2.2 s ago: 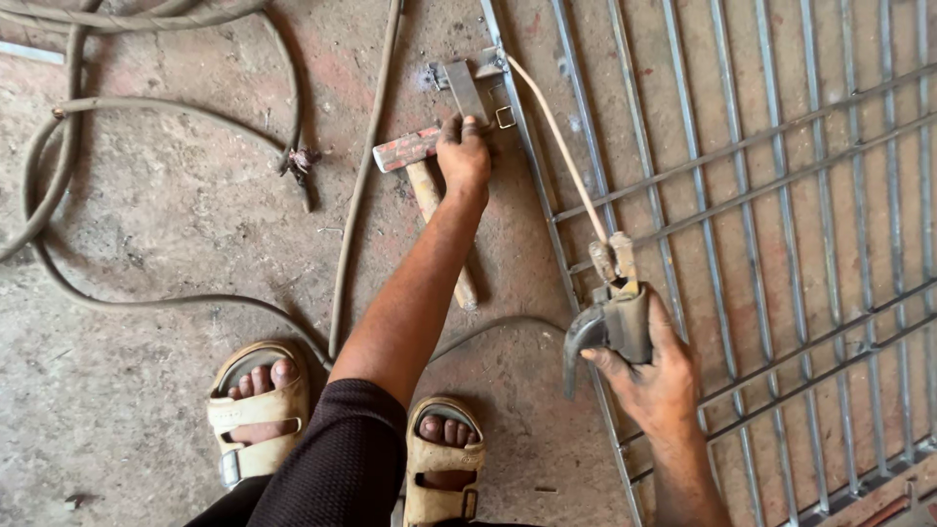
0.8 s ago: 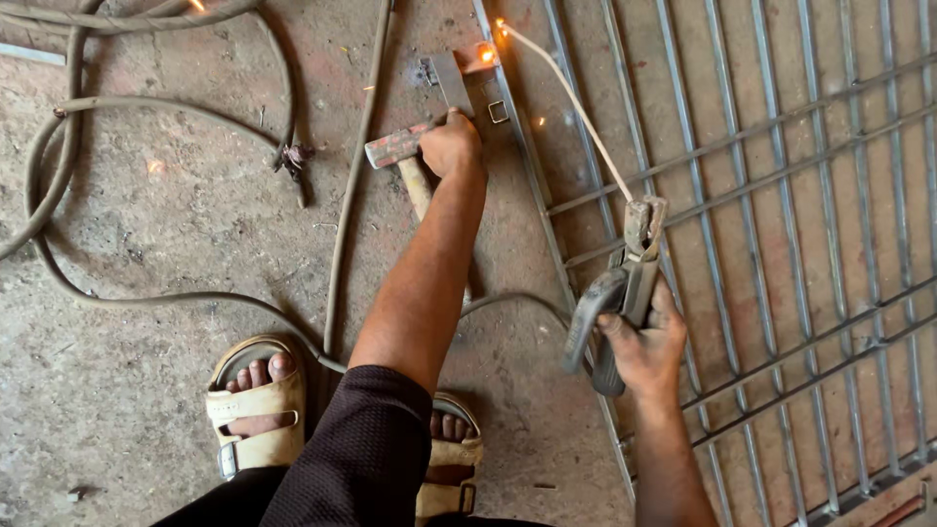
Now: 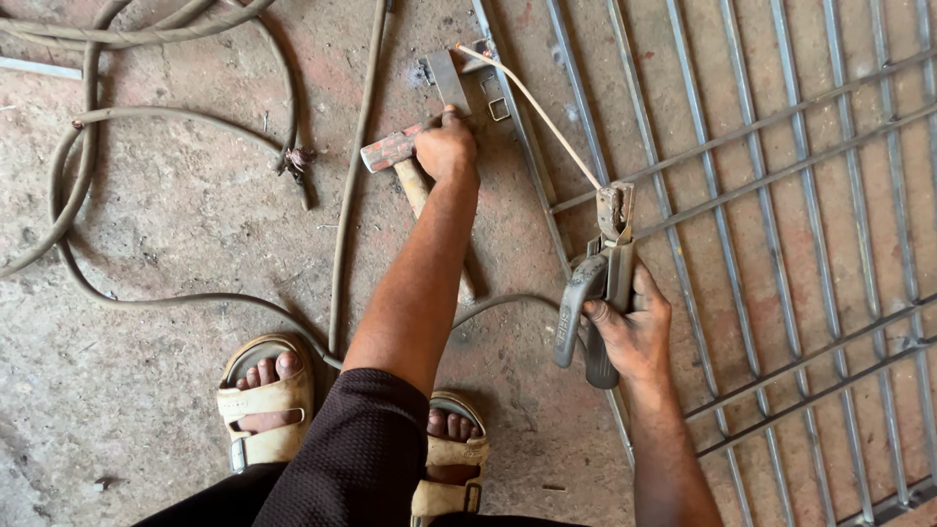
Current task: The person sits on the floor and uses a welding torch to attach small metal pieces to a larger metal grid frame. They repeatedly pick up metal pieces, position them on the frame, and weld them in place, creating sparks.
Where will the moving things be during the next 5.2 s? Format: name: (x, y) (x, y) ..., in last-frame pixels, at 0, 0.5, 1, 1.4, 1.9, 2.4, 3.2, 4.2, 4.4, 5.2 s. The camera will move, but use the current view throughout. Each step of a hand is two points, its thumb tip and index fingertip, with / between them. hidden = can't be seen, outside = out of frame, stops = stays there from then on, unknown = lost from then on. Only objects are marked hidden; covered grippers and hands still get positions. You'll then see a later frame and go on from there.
welding electrode holder with rod: (603, 288) (604, 286) (600, 281) (608, 285) (612, 282) (622, 284) (607, 282) (596, 276) (595, 274) (493, 291)
left hand: (452, 106)/(453, 120) (451, 100)/(441, 120) (450, 100)/(463, 125) (447, 103)/(460, 130) (451, 98)/(454, 129) (453, 100)/(449, 126) (459, 118)/(453, 126) (453, 99)/(441, 124) (455, 102)/(442, 129) (510, 238)/(524, 252)
right hand: (586, 306)/(601, 256) (583, 304)/(598, 261) (575, 296)/(594, 252) (604, 292)/(601, 254) (609, 282)/(607, 248) (617, 289)/(611, 252) (601, 289)/(601, 246) (575, 293)/(585, 257) (578, 291)/(595, 247) (475, 329)/(526, 262)

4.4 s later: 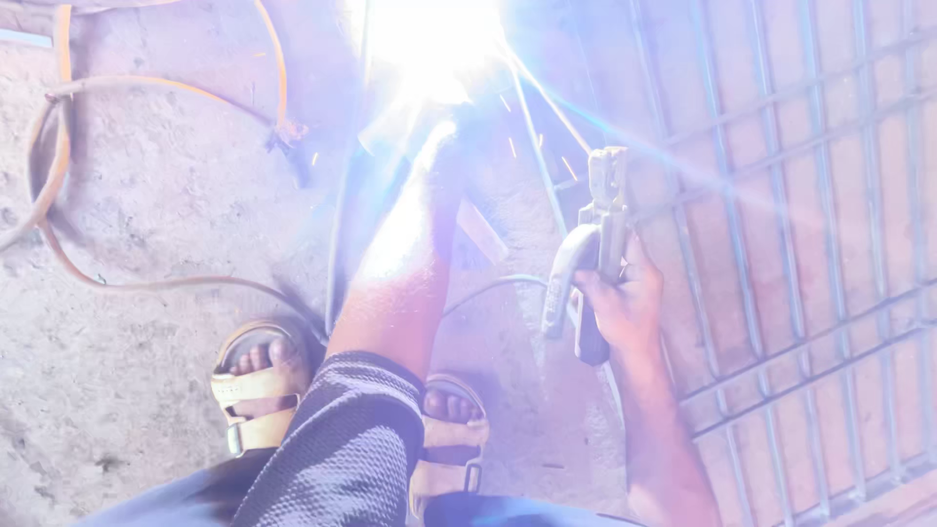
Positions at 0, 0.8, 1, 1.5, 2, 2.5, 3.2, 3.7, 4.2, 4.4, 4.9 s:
welding electrode holder with rod: (596, 256) (490, 275) (471, 281) (471, 281) (472, 278) (461, 280) (468, 278) (483, 296) (472, 295) stops
hammer with wooden handle: (473, 222) (387, 166) (356, 156) (365, 162) (363, 161) (367, 163) (367, 163) (379, 165) (366, 165) (374, 165) (388, 166)
left hand: (451, 72)/(437, 102) (508, 217)/(523, 232) (512, 247)/(530, 258) (510, 250)/(522, 259) (501, 257)/(522, 257) (510, 251)/(518, 256) (514, 251)/(522, 257) (523, 268)/(531, 270) (521, 268)/(524, 277) (526, 269)/(530, 278) (523, 268)/(534, 276)
right hand: (579, 274)/(596, 228) (472, 314)/(524, 244) (460, 319)/(500, 249) (462, 321)/(496, 251) (468, 318)/(496, 250) (458, 318)/(483, 249) (469, 319)/(492, 247) (480, 334)/(506, 267) (471, 334)/(491, 266) stops

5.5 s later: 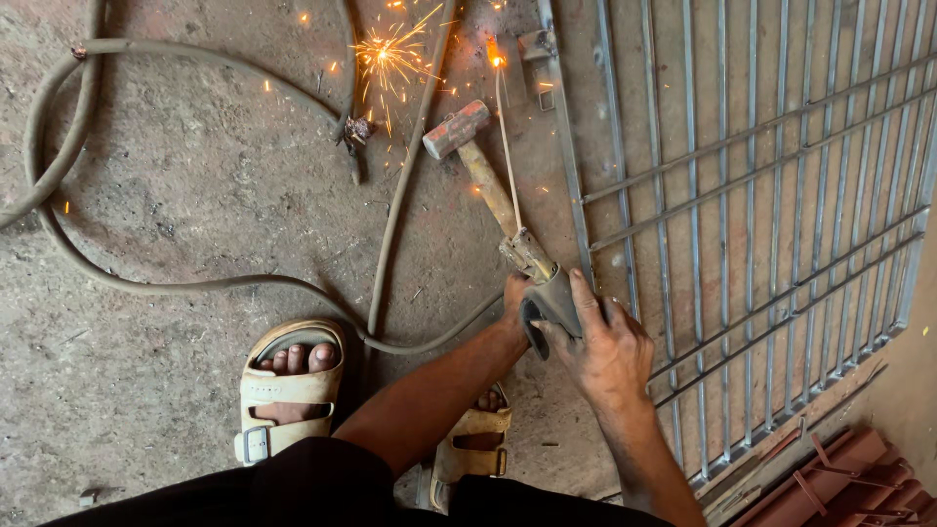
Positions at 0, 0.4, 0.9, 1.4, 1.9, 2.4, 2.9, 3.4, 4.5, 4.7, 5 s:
welding electrode holder with rod: (548, 294) (546, 293) (545, 290) (545, 293) (545, 291) (570, 300) (670, 337) (716, 309) (659, 237) stops
left hand: (545, 266)/(556, 274) (545, 265)/(556, 272) (539, 265)/(555, 271) (545, 263)/(557, 273) (547, 261)/(554, 272) (552, 265)/(564, 267) (632, 311)/(641, 310) (633, 298)/(629, 257) (574, 324)/(576, 279) stops
right hand: (541, 331)/(576, 268) (541, 329)/(574, 267) (541, 326)/(575, 264) (539, 330)/(574, 265) (538, 326)/(574, 265) (551, 330)/(605, 278) (652, 357)/(705, 316) (703, 336)/(729, 289) (668, 266)/(662, 223) (669, 266)/(658, 225) (676, 259)/(655, 220)

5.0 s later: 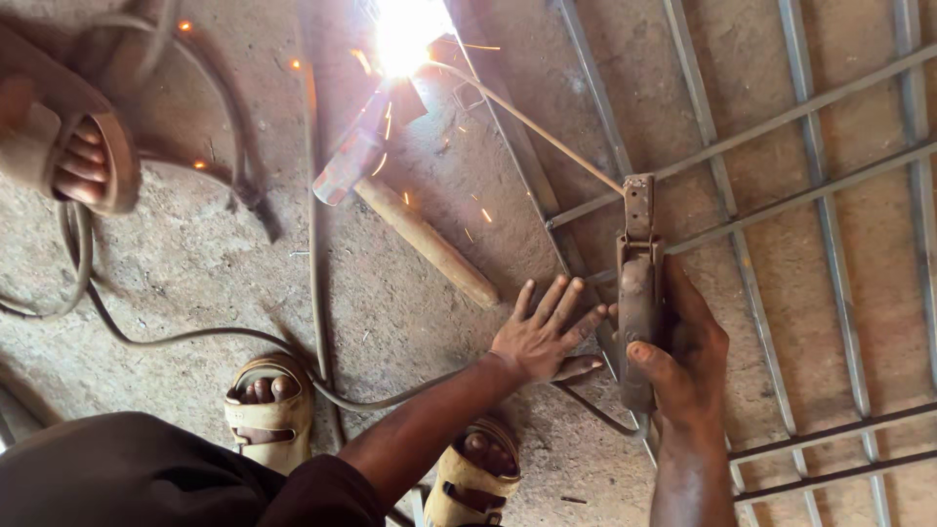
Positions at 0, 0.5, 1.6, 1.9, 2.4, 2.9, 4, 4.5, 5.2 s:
welding electrode holder with rod: (638, 296) (636, 300) outside outside outside outside (622, 475) outside outside
hammer with wooden handle: (407, 227) (407, 227) (407, 227) (407, 227) (407, 227) (393, 213) (345, 217) stops
left hand: (595, 368)/(602, 308) (594, 367)/(603, 310) (589, 354)/(590, 296) (279, 425)/(201, 314) outside (474, 334)/(477, 295) (419, 302)/(416, 279) (362, 313)/(422, 302) (366, 303)/(429, 295)
right hand: (634, 347)/(661, 257) (632, 345)/(660, 259) outside outside outside outside (653, 488)/(767, 459) outside outside

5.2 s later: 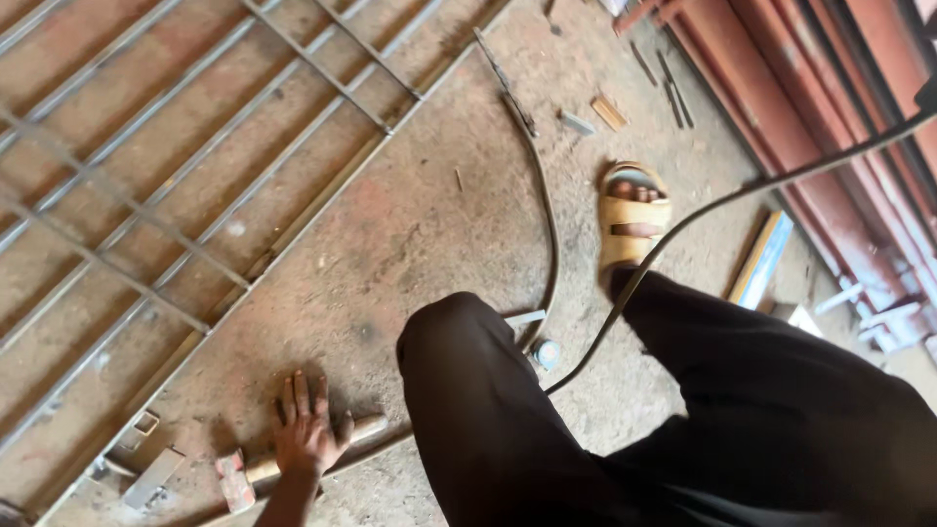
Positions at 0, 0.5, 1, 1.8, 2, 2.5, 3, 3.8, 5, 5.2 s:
welding electrode holder with rod: (928, 97) (670, 96) (644, 116) (660, 92) (660, 92) (660, 92) (660, 92) (640, 127) stops
short grey angle iron piece: (577, 123) (577, 123) (577, 123) (576, 125) (532, 147) (490, 143) (480, 148) (488, 138) (497, 129) (494, 131)
ground cable with metal hook end: (552, 249) (552, 249) (552, 249) (552, 249) (552, 249) (552, 249) (550, 164) (601, 123) stops
left hand: (348, 417)/(320, 375) (345, 400)/(331, 361) (402, 288)/(381, 253) (542, 119)/(539, 127) (515, 135)/(530, 144) (495, 145)/(490, 140) (485, 148)/(484, 148) (490, 143)/(489, 143) (493, 143)/(495, 149) (486, 153)/(480, 155)
right hand: (758, 111)/(781, 55) (668, 103)/(682, 66) (663, 113)/(656, 105) (580, 122)/(572, 123) (584, 115)/(573, 111) (601, 111)/(596, 96) (533, 130)/(516, 93) (640, 143)/(654, 140) (664, 144)/(648, 157) (662, 140)/(656, 156)

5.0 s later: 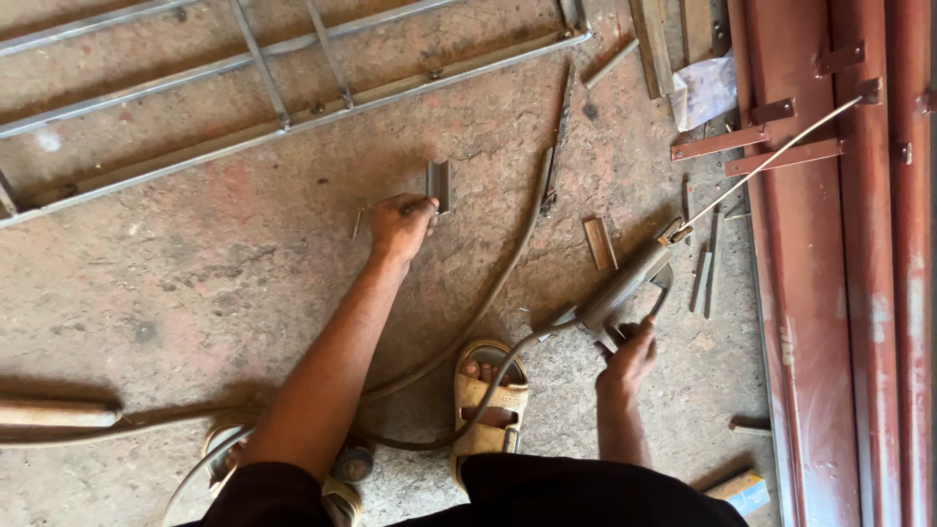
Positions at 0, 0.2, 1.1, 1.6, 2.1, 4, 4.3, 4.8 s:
welding electrode holder with rod: (632, 281) (639, 278) (738, 291) (684, 276) (635, 262) hidden (637, 285) (612, 287)
short grey angle iron piece: (439, 186) (428, 187) (422, 199) (423, 193) (433, 187) (512, 94) (515, 91) (504, 94)
left hand: (434, 199)/(435, 206) (413, 205)/(409, 203) (372, 203)/(366, 192) (418, 206)/(402, 187) (428, 201)/(425, 196) (521, 112)/(514, 112) (512, 112)/(512, 115) (504, 113)/(502, 122)
right hand: (651, 319)/(632, 319) (658, 310)/(647, 322) (797, 308)/(782, 260) (872, 320)/(925, 300) (637, 273)/(670, 230) (639, 238)/(632, 211) (669, 274)/(654, 243) (613, 275)/(633, 254)

